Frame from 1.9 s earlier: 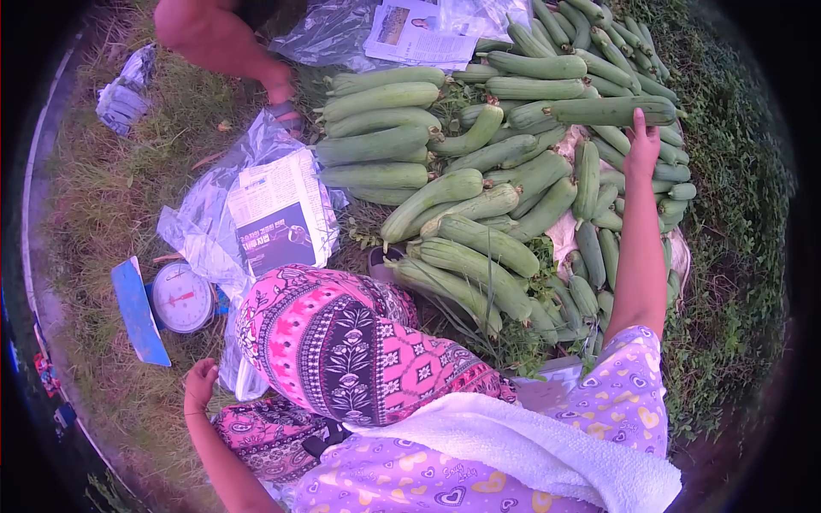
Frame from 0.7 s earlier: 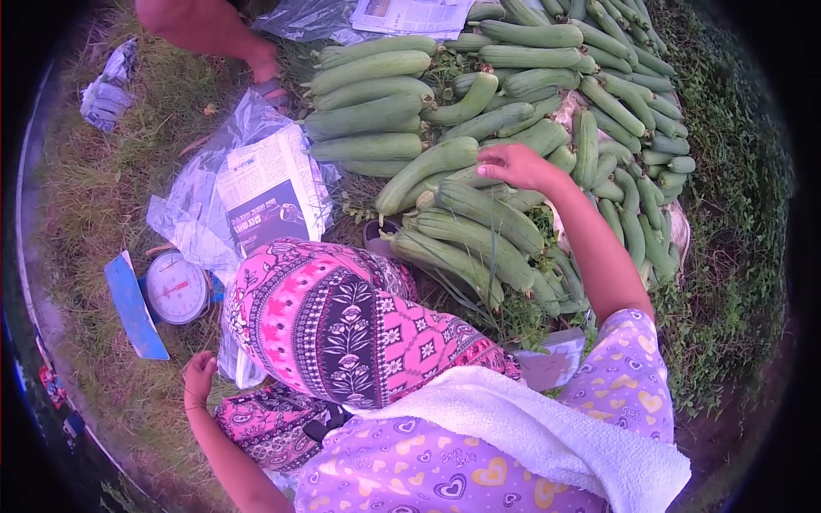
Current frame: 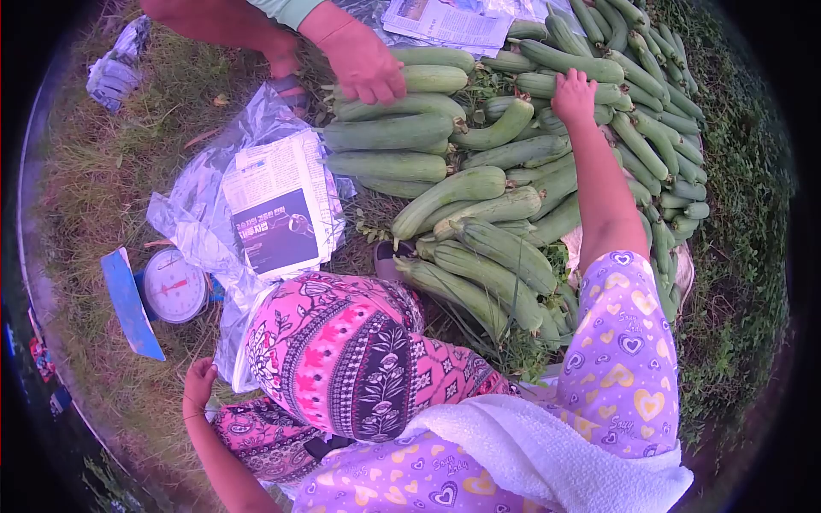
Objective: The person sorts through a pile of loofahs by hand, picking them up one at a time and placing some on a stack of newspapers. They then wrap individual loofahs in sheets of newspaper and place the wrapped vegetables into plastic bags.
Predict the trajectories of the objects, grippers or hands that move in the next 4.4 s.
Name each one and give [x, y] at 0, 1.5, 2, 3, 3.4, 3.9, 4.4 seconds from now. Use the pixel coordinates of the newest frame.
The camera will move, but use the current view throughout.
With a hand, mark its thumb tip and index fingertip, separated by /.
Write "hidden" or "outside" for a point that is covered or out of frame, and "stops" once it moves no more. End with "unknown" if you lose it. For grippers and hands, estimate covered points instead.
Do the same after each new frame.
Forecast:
straight pale green loofah: [564, 87] [397, 77] [403, 84] hidden hidden hidden hidden
thick light green loofah: [571, 62] [571, 62] [573, 73] [389, 86] [407, 76] stops
plump ridged light green loofah: [577, 117] [577, 117] [577, 117] [577, 117] [577, 117] [579, 91] [615, 54]
right hand: [563, 86]/[564, 80] [426, 75]/[428, 49] [578, 68]/[573, 54] [399, 104]/[392, 73] [509, 53]/[513, 44] [565, 75]/[564, 71] [628, 45]/[641, 45]

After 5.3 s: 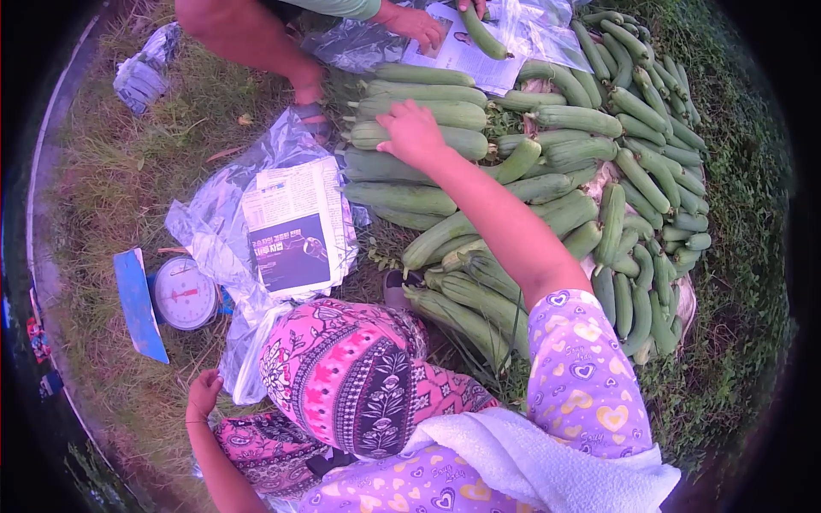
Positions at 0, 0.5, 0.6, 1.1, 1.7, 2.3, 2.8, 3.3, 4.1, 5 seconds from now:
thick ridged green loofah: [580, 151] [580, 151] [580, 153] [666, 187] [485, 305] [510, 285] stops
curved fat green loofah: hidden hidden hidden [574, 263] [574, 263] [574, 263] [563, 256] [564, 268] [615, 258] [486, 240]
right hand: [381, 146]/[383, 119] [580, 152]/[575, 135] [582, 155]/[577, 134] [693, 177]/[689, 173] [469, 323]/[491, 294] [501, 292]/[517, 253] [581, 240]/[606, 212] [590, 257]/[605, 249] [642, 270]/[659, 256] [565, 219]/[568, 207]

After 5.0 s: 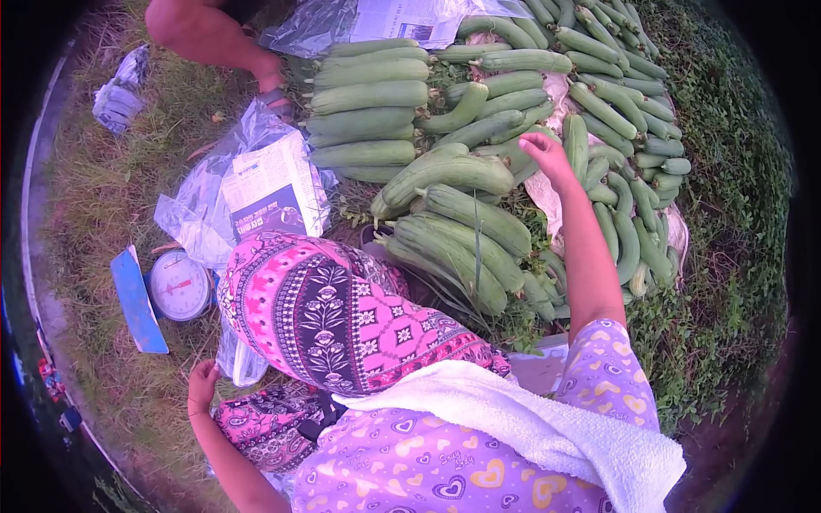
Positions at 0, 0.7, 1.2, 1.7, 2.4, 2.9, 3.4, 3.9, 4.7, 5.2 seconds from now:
long straight green loofah: [529, 156] [529, 152] [576, 129] [465, 135] [368, 37] [374, 61] [398, 31] [374, 44] stops
left hand: [216, 367]/[216, 363] [217, 366]/[216, 360] [215, 360]/[213, 354] [215, 362]/[213, 356] [216, 369]/[214, 364] [217, 371]/[214, 366] [216, 370]/[212, 365] [218, 374]/[216, 370] [216, 356]/[215, 352] [211, 314]/[208, 306]
right hand: [519, 144]/[522, 136] [540, 131]/[565, 129] [613, 121]/[629, 122] [521, 132]/[519, 130] [418, 19]/[429, 20] [437, 52]/[438, 53] [431, 19]/[445, 21] [398, 40]/[416, 33] [479, 101]/[472, 103] [496, 171]/[490, 176]

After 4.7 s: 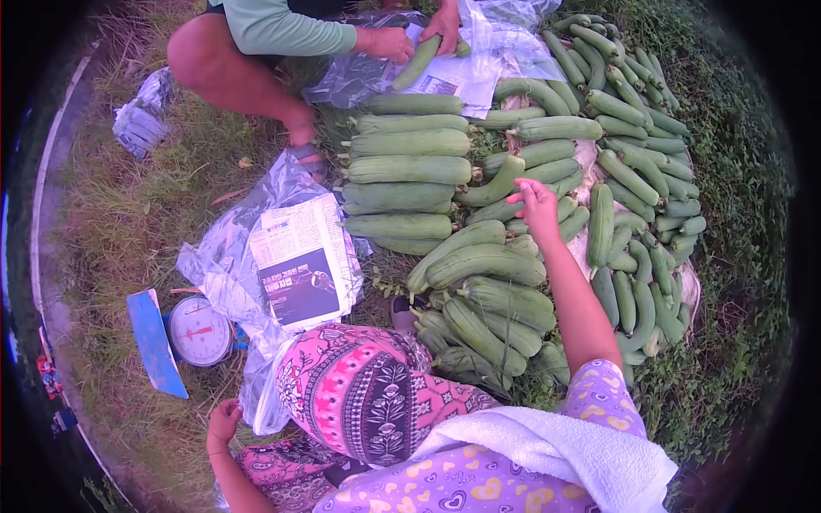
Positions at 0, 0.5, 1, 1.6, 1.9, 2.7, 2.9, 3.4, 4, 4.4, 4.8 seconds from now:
ridged green loofah with dark lines: [600, 224] [600, 224] [600, 224] [600, 224] [603, 223] [588, 265] stops
white towel: [545, 449] [545, 449] [545, 449] [545, 449] [545, 449] [545, 449] [545, 449] [494, 422] [623, 414] hidden hidden
left hand: [240, 409]/[237, 403] [238, 372]/[234, 362] [235, 370]/[232, 359] [238, 378]/[234, 368] unknown
right hand: [521, 183]/[514, 183] [537, 262]/[530, 265] [539, 308]/[534, 298] [588, 254]/[616, 252] [595, 245]/[615, 248] [589, 298]/[605, 287] [515, 365]/[523, 352] [516, 382]/[511, 347] unknown

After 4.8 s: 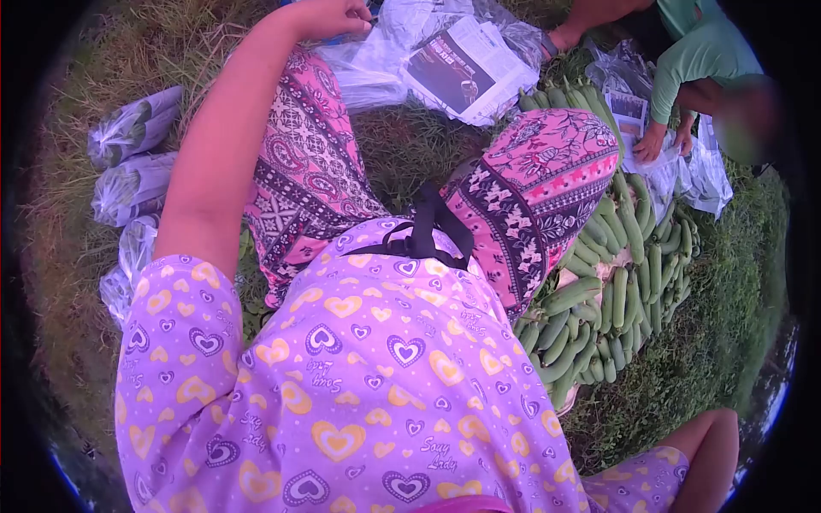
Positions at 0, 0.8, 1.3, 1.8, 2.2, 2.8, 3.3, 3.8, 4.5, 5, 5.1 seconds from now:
curved fat green loofah: [565, 221] [565, 221] [565, 221] [565, 221] [565, 221] [565, 221] [565, 221] [561, 210] [567, 239] stops
ridged green loofah with stem: hidden hidden hidden hidden hidden hidden hidden hidden [507, 219] [524, 237] [539, 227]
white towel: [704, 452] [548, 506] stops
left hand: [362, 27]/[362, 18] [355, 19]/[356, 11] [349, 24]/[351, 18] [348, 32]/[349, 27] [344, 33]/[344, 28] [346, 28]/[344, 23] [374, 8]/[368, 8] [368, 17]/[359, 16] [343, 17]/[329, 22] [332, 31]/[323, 34] [332, 32]/[324, 33]
right hand: [540, 360]/[526, 327] [496, 336]/[490, 345] [397, 353]/[395, 353] [402, 349]/[402, 350] [401, 350]/[403, 350] [402, 358]/[402, 358] [536, 298]/[531, 294] [563, 235]/[582, 226] [505, 226]/[505, 216] [519, 248]/[543, 227] [536, 246]/[561, 222]

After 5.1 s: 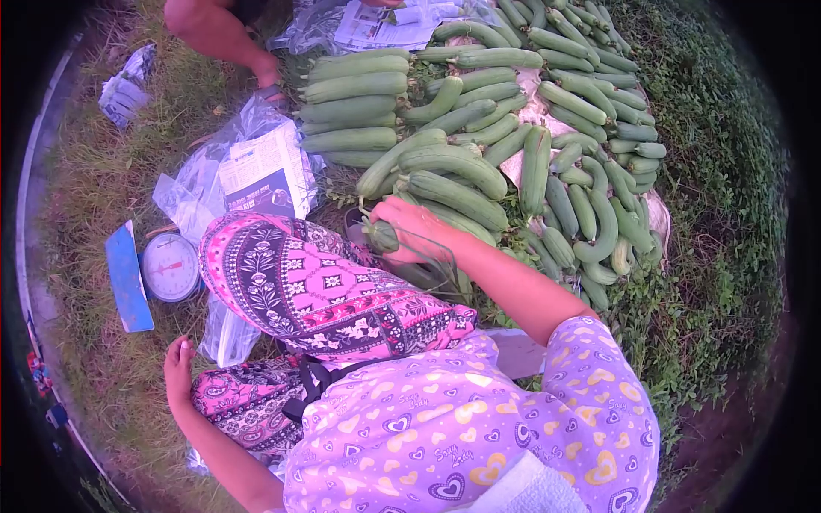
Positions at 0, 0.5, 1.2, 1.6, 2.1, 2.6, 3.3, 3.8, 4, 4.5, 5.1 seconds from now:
ridged green loofah with stem: [385, 236] [416, 235] [441, 245] stops
short pale green loofah: hidden hidden hidden hidden [562, 96] [559, 103] [515, 112] [509, 118] stops
left hand: [183, 343]/[186, 339] [191, 335]/[191, 331] [193, 317]/[192, 313] [175, 352]/[174, 353] [182, 393]/[189, 398] [185, 387]/[188, 391] [190, 387]/[195, 392] [186, 381]/[190, 384] [186, 388]/[190, 389] [186, 378]/[191, 381] [182, 366]/[186, 369]
right hand: [392, 259]/[378, 220] [403, 237]/[395, 205] [468, 167]/[468, 148] [534, 99]/[541, 85] [583, 98]/[583, 94] [568, 119]/[576, 104] [537, 120]/[532, 97] [433, 79]/[428, 72] [431, 90]/[428, 86] [422, 72]/[417, 52] [431, 49]/[417, 37]

